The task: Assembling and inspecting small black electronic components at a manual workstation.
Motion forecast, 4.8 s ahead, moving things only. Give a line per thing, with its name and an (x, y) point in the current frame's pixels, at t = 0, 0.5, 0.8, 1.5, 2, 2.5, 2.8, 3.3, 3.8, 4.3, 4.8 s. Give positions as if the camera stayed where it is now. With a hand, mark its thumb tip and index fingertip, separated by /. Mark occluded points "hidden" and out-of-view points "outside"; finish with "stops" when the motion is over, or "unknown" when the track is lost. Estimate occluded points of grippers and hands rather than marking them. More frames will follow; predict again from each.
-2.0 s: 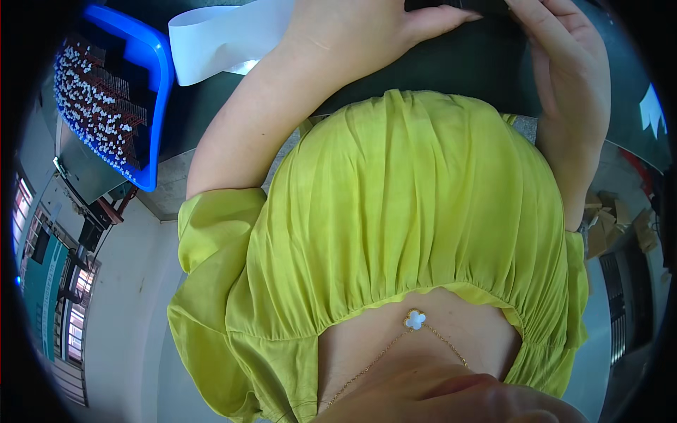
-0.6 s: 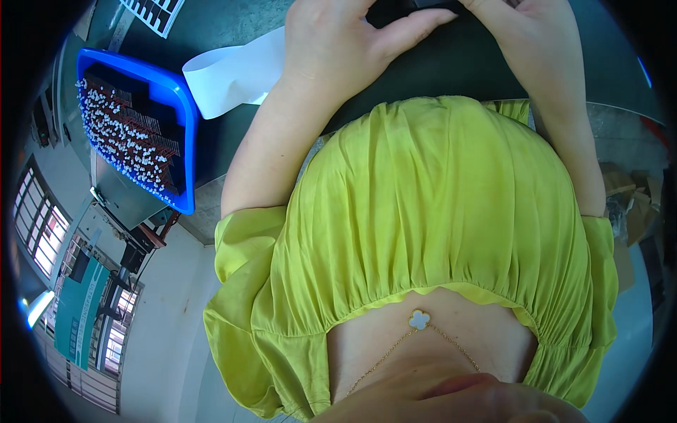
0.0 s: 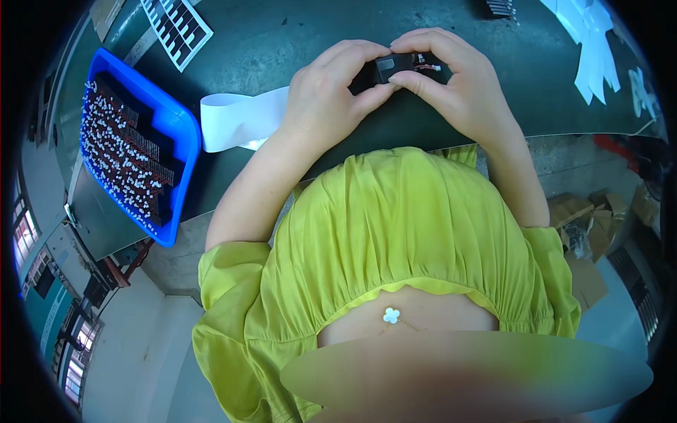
white backing paper strip: (252, 118) (252, 118) (252, 118) (594, 42) (586, 31) (586, 31) hidden hidden hidden hidden hidden
black battery cell with wires: (396, 67) (508, 12) (503, 14) stops
white sheet of black stickers: (176, 26) (176, 26) (176, 26) (176, 26) (221, 20) (209, 30) (207, 34) hidden hidden hidden hidden
left hand: (392, 83)/(381, 54) (337, 26)/(338, 1) (353, 51)/(380, 9) (234, 51)/(224, 26) (203, 38)/(199, 41) (191, 37)/(192, 37) (188, 36)/(186, 38) (193, 41)/(186, 40) (201, 41)/(193, 22) (198, 42)/(191, 21) (194, 37)/(189, 22)
right hand: (401, 76)/(398, 48) (512, 22)/(515, 10) (378, 114)/(379, 78) (603, 39)/(599, 38) (592, 32)/(582, 30) (589, 39)/(584, 33) (571, 28)/(566, 20) (574, 41)/(569, 33) (572, 47)/(567, 38) (567, 43)/(561, 35) (567, 45)/(562, 36)

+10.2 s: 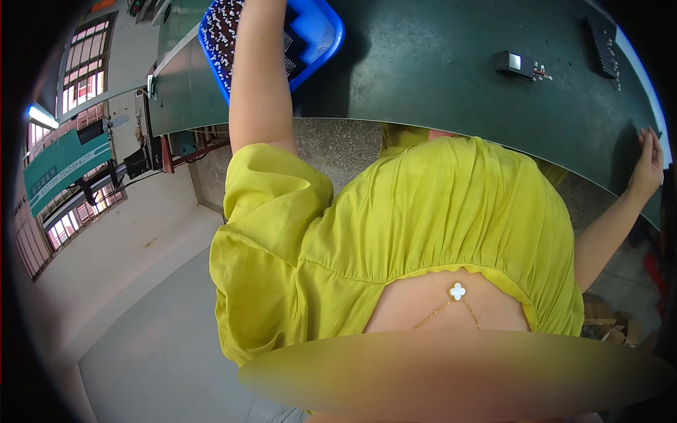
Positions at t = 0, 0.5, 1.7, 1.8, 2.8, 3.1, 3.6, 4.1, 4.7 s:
black sticker: hidden hidden (498, 58) (499, 57) hidden hidden (544, 81) stops
left hand: outside outside (477, 69)/(485, 45) (481, 69)/(487, 47) (498, 67)/(503, 17) (512, 82)/(517, 51) (515, 83)/(521, 57) stops

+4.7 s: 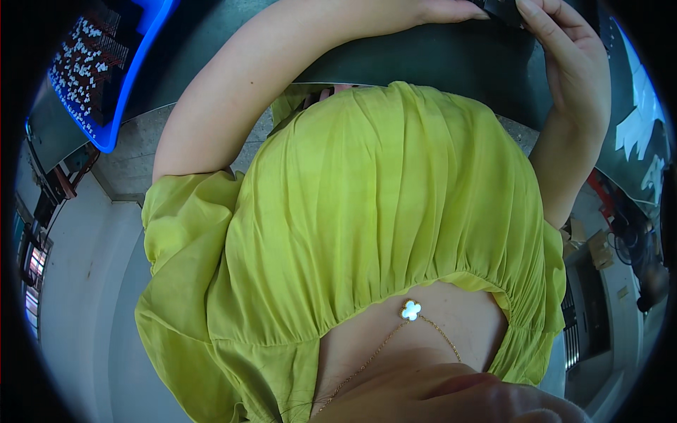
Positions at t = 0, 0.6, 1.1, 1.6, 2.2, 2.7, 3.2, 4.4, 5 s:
black battery cell with wires: (504, 7) (505, 17) (502, 19) (501, 19) (502, 18) hidden hidden outside (601, 47)
right hand: (516, 1)/(514, 2) outside outside outside outside outside outside (506, 10)/outside (591, 54)/(607, 48)

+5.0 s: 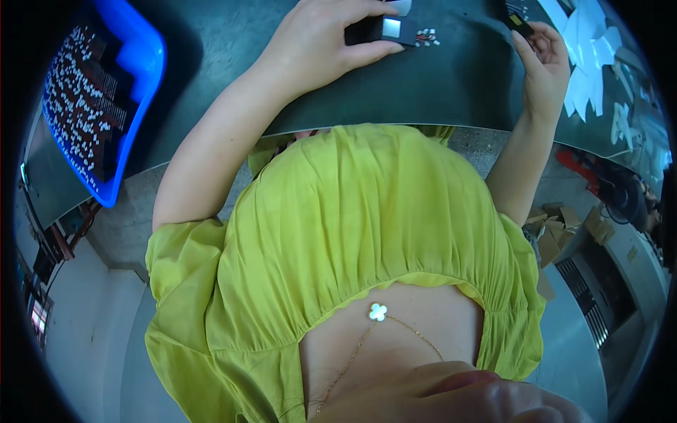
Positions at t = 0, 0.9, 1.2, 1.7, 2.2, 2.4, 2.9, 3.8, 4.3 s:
white sheet of black stickers: (399, 5) outside outside outside (347, 8) (356, 9) hidden hidden hidden
black sticker: hidden hidden hidden hidden outside outside (426, 17) (407, 32) (405, 34)
left hand: (380, 47)/(391, 9) (326, 1)/outside (322, 16)/outside (344, 32)/outside (341, 9)/outside (345, 7)/outside outside (373, 43)/(384, 6) (372, 42)/(385, 3)

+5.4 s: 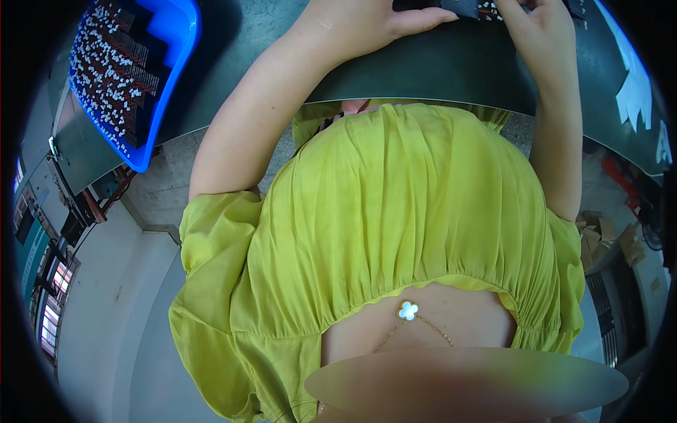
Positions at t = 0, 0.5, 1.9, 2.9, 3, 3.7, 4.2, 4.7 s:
black battery cell with wires: (459, 5) (467, 12) (578, 11) hidden hidden hidden hidden hidden
black sticker: hidden hidden outside hidden hidden (467, 9) stops
left hand: (436, 18)/outside (430, 20)/outside outside outside outside (435, 20)/outside stops
right hand: outside (470, 11)/(484, 2) outside outside (503, 2)/outside (474, 3)/(479, 7) (471, 2)/(475, 4) (470, 1)/(473, 3)

